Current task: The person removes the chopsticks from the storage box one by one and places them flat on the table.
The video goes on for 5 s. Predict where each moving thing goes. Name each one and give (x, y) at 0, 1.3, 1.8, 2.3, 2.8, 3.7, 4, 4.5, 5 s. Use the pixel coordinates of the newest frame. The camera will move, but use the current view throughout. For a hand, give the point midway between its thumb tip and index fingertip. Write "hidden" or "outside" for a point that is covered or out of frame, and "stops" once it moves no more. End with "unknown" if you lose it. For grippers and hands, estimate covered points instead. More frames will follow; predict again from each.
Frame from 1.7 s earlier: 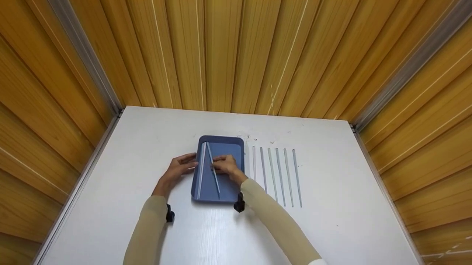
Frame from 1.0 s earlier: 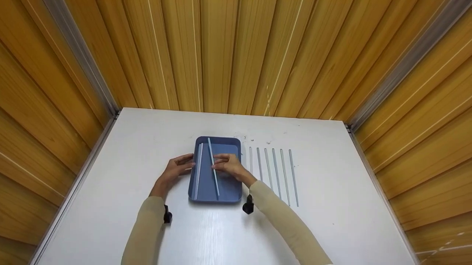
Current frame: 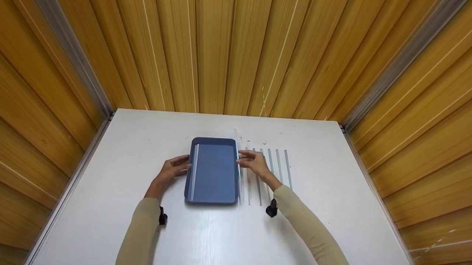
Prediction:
light blue chopstick: (238, 161) (299, 175) (305, 181) (300, 178) stops
right hand: (242, 159) (304, 174) (309, 179) (304, 177) (301, 177) (303, 178) (303, 174) (271, 155) (221, 152)

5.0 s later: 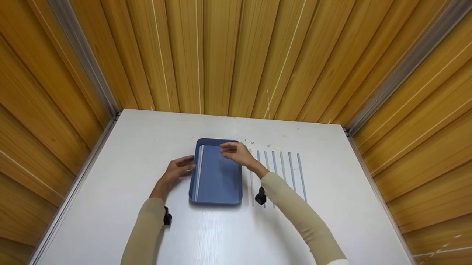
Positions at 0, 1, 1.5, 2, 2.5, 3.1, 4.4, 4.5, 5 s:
pale pink chopstick: (200, 172) (200, 172) (201, 173) (203, 172) (204, 172) (208, 171) (229, 161) (232, 161) (242, 161)
right hand: (226, 153) (205, 172) (205, 172) (207, 172) (206, 171) (211, 170) (233, 163) (236, 162) (247, 163)

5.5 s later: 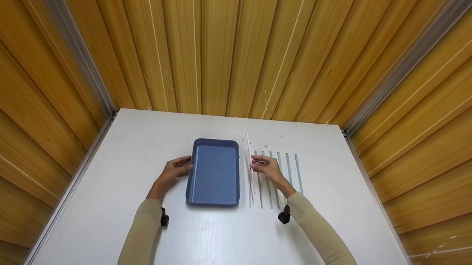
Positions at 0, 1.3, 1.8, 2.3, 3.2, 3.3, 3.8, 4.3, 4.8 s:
pale pink chopstick: (250, 163) (301, 176) (308, 177) (311, 182) (309, 182) stops
right hand: (256, 164) (305, 177) (313, 179) (318, 182) (313, 184) stops

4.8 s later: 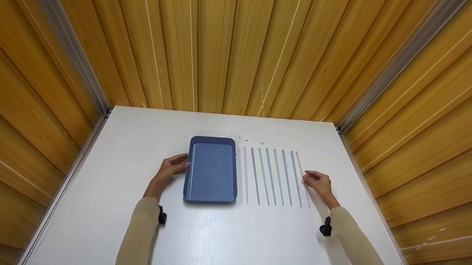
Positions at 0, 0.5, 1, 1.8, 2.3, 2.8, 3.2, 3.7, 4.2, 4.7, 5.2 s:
light blue chopstick: (192, 171) (192, 171) (192, 171) (192, 171) (192, 171) (192, 171) (196, 172) (198, 171) (200, 171) (205, 172) (207, 169)
right hand: (309, 177) (290, 160) (258, 152) (206, 162) (202, 169) (197, 171) (200, 172) (200, 173) (203, 172) (207, 171) (210, 170)

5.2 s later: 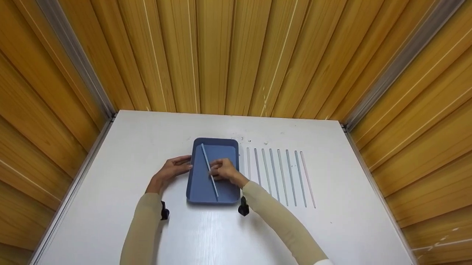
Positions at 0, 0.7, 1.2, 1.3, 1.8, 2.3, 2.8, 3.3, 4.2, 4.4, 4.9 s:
light blue chopstick: (210, 171) (218, 168) (222, 166) (223, 167) (228, 166) (241, 164) (263, 164) (276, 166) (309, 167) (315, 170) (320, 175)
right hand: (213, 172) (221, 169) (225, 168) (227, 168) (232, 168) (246, 167) (267, 168) (280, 170) (314, 172) (320, 174) (324, 179)

